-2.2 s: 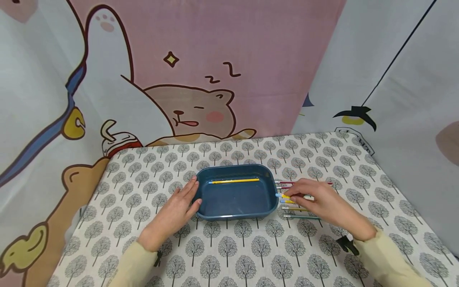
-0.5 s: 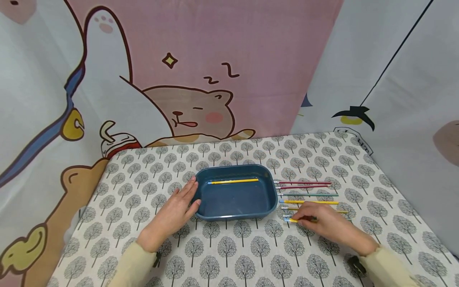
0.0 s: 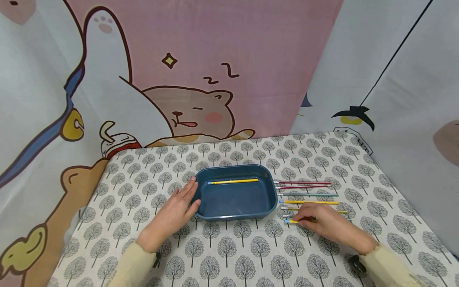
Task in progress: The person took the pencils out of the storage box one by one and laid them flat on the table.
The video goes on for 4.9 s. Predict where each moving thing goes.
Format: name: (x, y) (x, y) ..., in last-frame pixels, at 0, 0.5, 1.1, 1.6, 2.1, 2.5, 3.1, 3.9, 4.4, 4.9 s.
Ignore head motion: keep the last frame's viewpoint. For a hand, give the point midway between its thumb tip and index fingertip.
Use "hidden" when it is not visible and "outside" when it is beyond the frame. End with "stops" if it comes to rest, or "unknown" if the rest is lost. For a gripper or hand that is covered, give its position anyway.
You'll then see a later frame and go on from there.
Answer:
right hand: (300, 224) (301, 226) (301, 227) (301, 226) (300, 226) (298, 219) (282, 202) (244, 186) (227, 179) (218, 179)

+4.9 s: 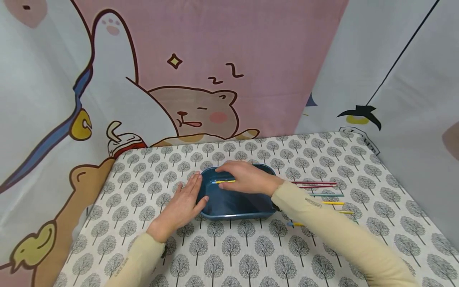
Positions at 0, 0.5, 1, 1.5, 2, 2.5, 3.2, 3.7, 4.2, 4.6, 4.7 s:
right hand: (222, 179) (220, 177) (220, 181) (222, 186) (223, 189) (224, 190) (227, 193) (228, 193) (227, 188) (225, 182) (224, 180)

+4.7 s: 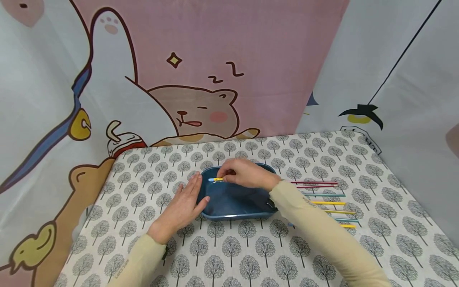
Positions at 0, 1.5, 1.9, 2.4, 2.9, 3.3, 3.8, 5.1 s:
yellow pencil with blue tip: (234, 179) (263, 168) (278, 167) (294, 168) (302, 168) (304, 169) (305, 172) (306, 177)
right hand: (225, 180) (257, 167) (271, 166) (287, 167) (295, 166) (297, 167) (295, 172) (294, 177)

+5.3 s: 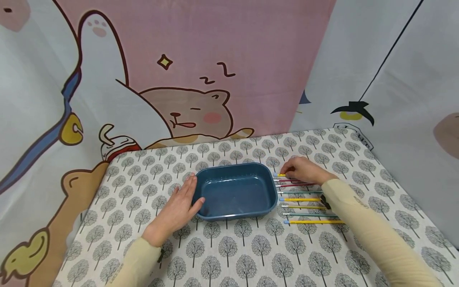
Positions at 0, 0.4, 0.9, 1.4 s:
right hand: (288, 176) (289, 176) (290, 172) (299, 163)

